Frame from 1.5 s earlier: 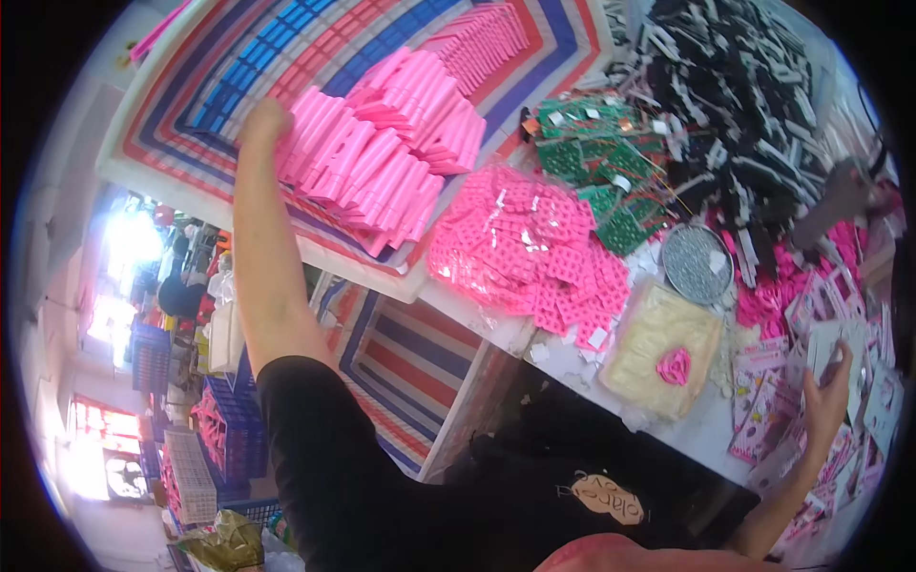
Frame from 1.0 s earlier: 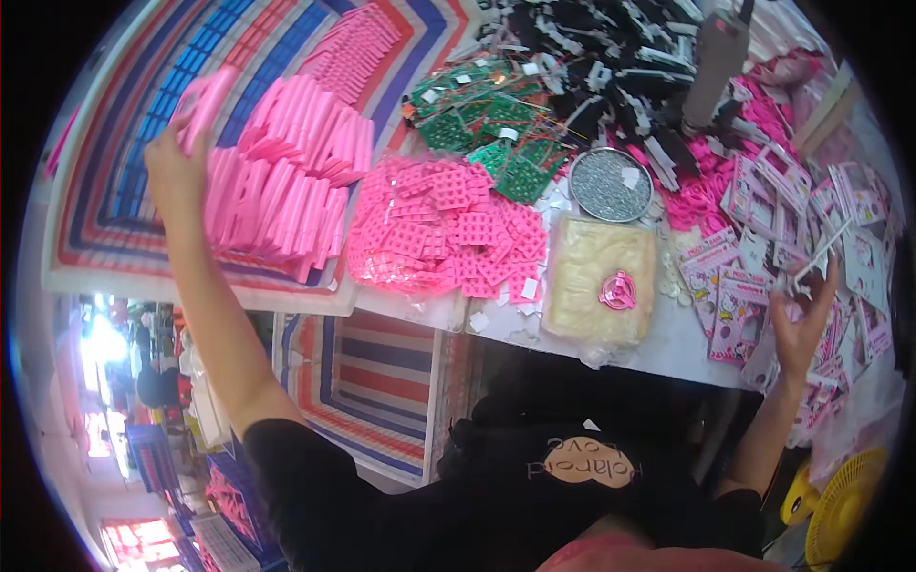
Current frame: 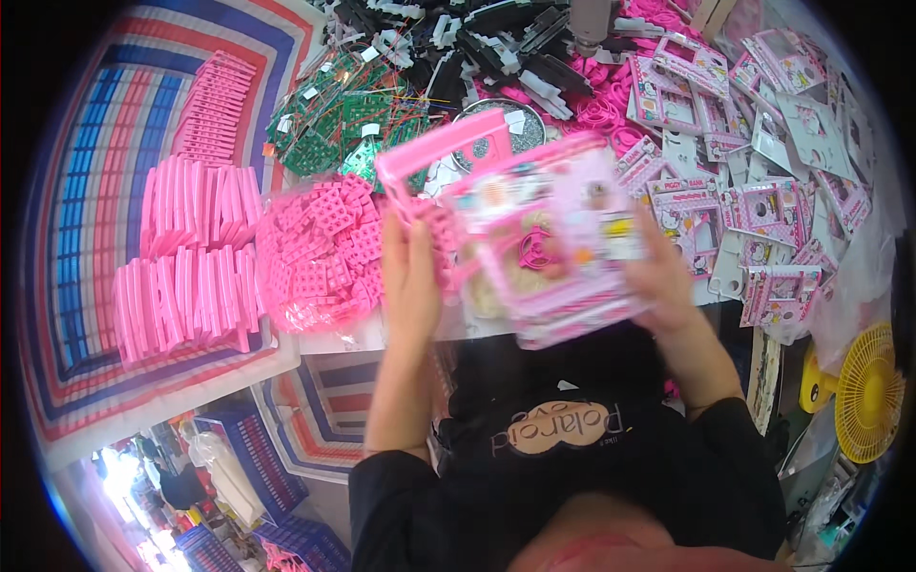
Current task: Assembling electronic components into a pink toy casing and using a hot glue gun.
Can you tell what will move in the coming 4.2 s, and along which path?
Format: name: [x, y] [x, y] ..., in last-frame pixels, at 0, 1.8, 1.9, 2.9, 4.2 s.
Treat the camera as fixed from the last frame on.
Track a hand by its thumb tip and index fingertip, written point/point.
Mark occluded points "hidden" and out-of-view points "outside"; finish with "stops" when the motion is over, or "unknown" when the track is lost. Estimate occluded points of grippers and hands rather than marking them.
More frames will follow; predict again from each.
pink plastic toy casing panel: [455, 193] [509, 241] [511, 239] [522, 236] [494, 238]
Hello Kitty printed face card: [552, 240] [502, 266] [502, 265] [516, 255] [495, 256]
left hand: [422, 222]/[411, 191] [513, 289]/[431, 223] [511, 289]/[428, 223] [500, 262]/[433, 206] [370, 176]/[425, 194]
right hand: [618, 266]/[586, 198] [536, 313]/[525, 233] [535, 313]/[526, 233] [543, 286]/[536, 207] [555, 304]/[538, 263]

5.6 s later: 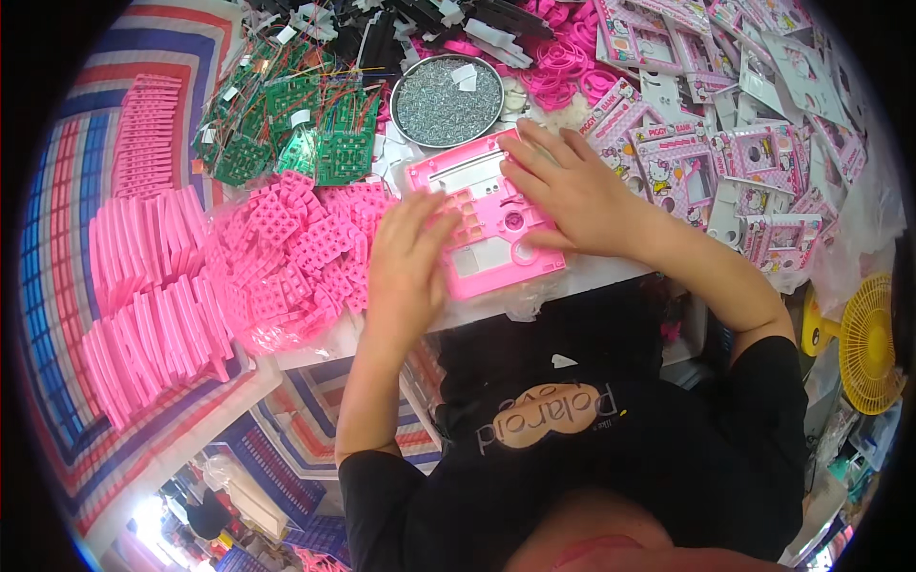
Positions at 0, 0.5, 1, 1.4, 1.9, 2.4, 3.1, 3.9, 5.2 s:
small white plastic disc: hidden hidden [519, 249] [517, 218] hidden hidden [514, 221] stops
grey electric screwdriver: hidden hidden hidden hidden hidden hidden hidden [650, 151] [511, 157]
left hand: [439, 252]/[462, 214] [497, 279]/[505, 235] [520, 252]/[525, 274] [507, 265]/[503, 244] [502, 268]/[504, 242] [477, 236]/[483, 218] [461, 95]/[443, 108] [526, 252]/[517, 245] [501, 256]/[486, 228]
right hand: [534, 233]/[516, 165] [524, 113]/[532, 104] [532, 259]/[529, 243] [528, 222]/[529, 210] [519, 216]/[516, 200] [514, 216]/[517, 199] outside [520, 239]/[502, 148] [456, 225]/[447, 183]

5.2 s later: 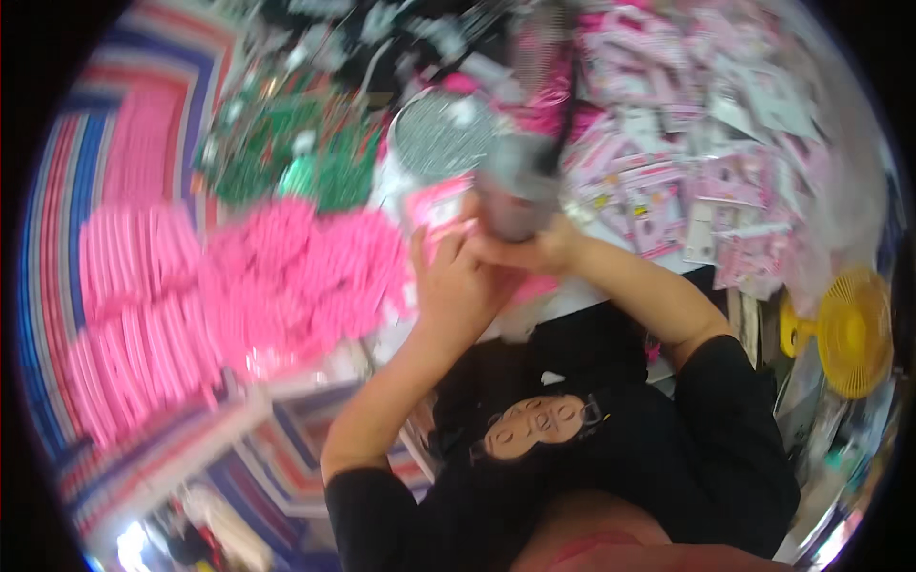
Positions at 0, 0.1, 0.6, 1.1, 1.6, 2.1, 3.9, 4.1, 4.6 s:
grey electric screwdriver: [517, 186] [512, 148] outside outside outside outside outside stops
pink keypad button sheet: hidden hidden hidden hidden hidden hidden [477, 281] [456, 246] [445, 245]
left hand: [500, 281]/[486, 254] [500, 282]/[493, 258] [486, 292]/[482, 264] [470, 261]/[462, 227] [372, 245]/[361, 229] [343, 267]/[336, 255] [427, 284]/[424, 273] [448, 281]/[439, 263] [464, 292]/[463, 272]
right hand: [465, 248]/[456, 210] [463, 213]/[453, 165] [484, 69]/[507, 18] [506, 37]/outside [456, 48]/[470, 9] [545, 15]/outside [483, 265]/[481, 252] [462, 232]/[464, 218] [479, 258]/[459, 218]

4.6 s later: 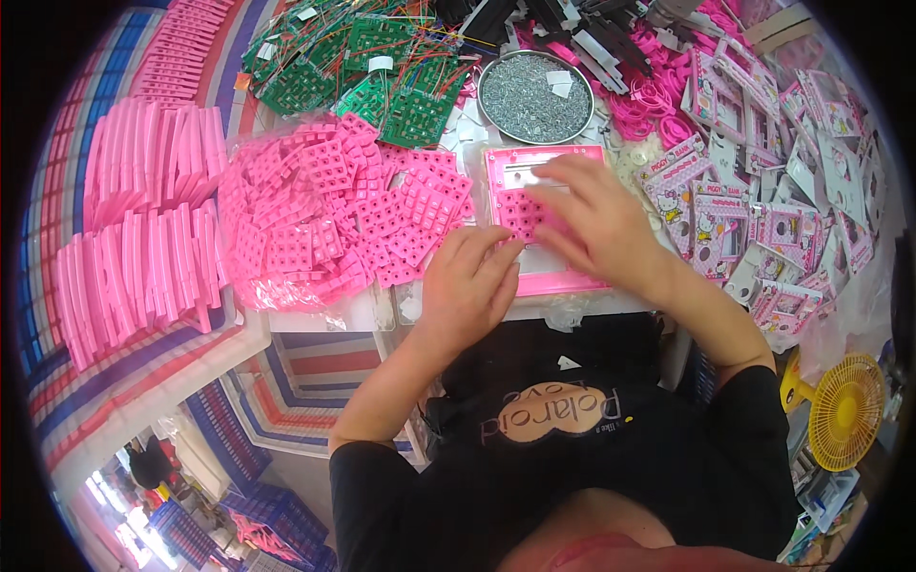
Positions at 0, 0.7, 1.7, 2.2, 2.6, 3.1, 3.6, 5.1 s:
brown-backed circuit board with wires: hidden hidden [397, 52] [482, 184] [435, 223] [452, 233] [464, 260] [534, 215]
left hand: [512, 266]/[518, 246] [330, 135]/[328, 122] [347, 97]/[347, 68] [481, 274]/[467, 206] [413, 221]/[422, 192] [431, 232]/[439, 202] [451, 268]/[472, 213] [511, 339]/[510, 299]
right hand: [539, 235]/[532, 188] [527, 319]/[512, 222] [496, 104]/[450, 121] [500, 166]/[481, 165] [540, 180]/[535, 200] [605, 161]/[604, 142] [494, 227]/[517, 244] [534, 201]/[527, 184]

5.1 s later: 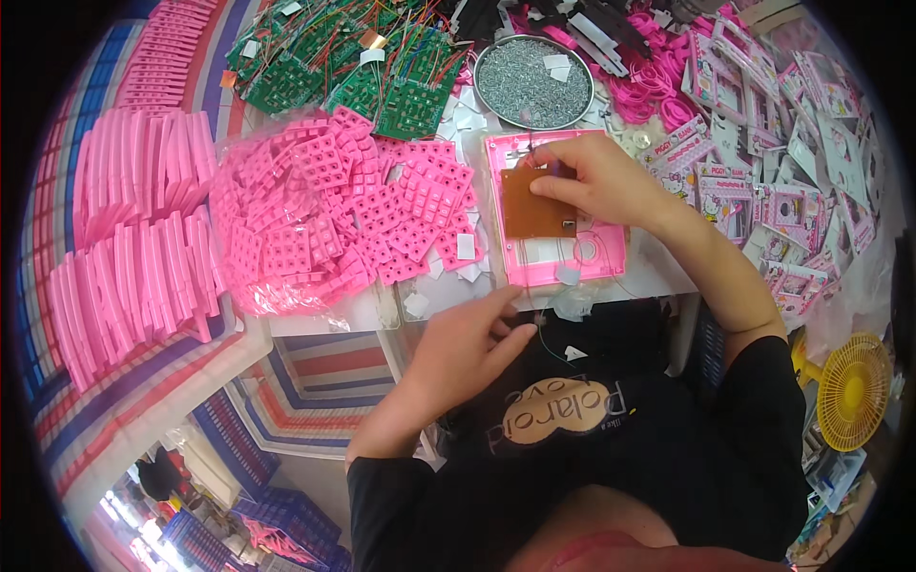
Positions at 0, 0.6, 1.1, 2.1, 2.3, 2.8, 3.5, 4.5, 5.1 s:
grey electric screwdriver: outside outside outside [694, 2] [657, 52] [693, 172] [673, 137] [740, 102] [752, 210]
left hand: [521, 331]/[517, 289] [542, 284]/[531, 225] [509, 73]/[497, 67] [533, 226]/[533, 219] [529, 232]/[529, 224] [536, 229]/[533, 221] [566, 264]/[542, 219] [517, 50]/[493, 56] [541, 254]/[540, 242]
right hand: [537, 187]/[528, 171] [555, 252]/[541, 204] [552, 262]/[534, 213] unknown

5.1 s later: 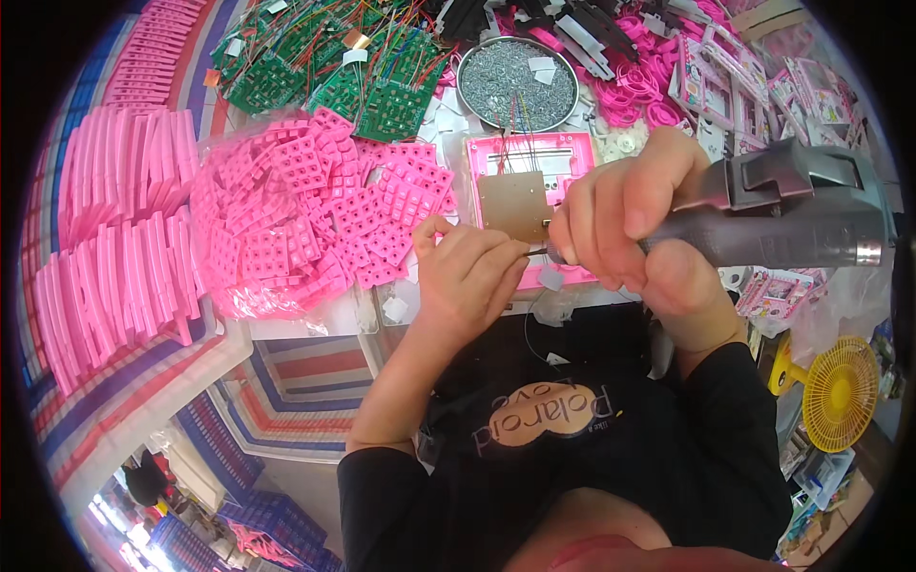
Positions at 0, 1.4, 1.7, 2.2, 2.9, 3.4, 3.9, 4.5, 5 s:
grey electric screwdriver: [737, 222] [691, 180] [633, 122] [584, 58] hidden hidden hidden hidden hidden
left hand: [520, 259]/[519, 247] [505, 246]/[499, 239] [518, 281]/[507, 274] [550, 299]/[545, 280] [498, 267]/[496, 267] [503, 270]/[505, 272] [504, 271]/[506, 268] [520, 264]/[517, 266] [507, 250]/[513, 237]
right hand: [693, 303]/[649, 214] [569, 224]/[570, 195] [491, 166]/[510, 155] [472, 124]/[486, 118] [517, 259]/[507, 236] [529, 251]/[519, 230] [527, 253]/[519, 233] [546, 261]/[543, 253] [529, 269]/[526, 255]

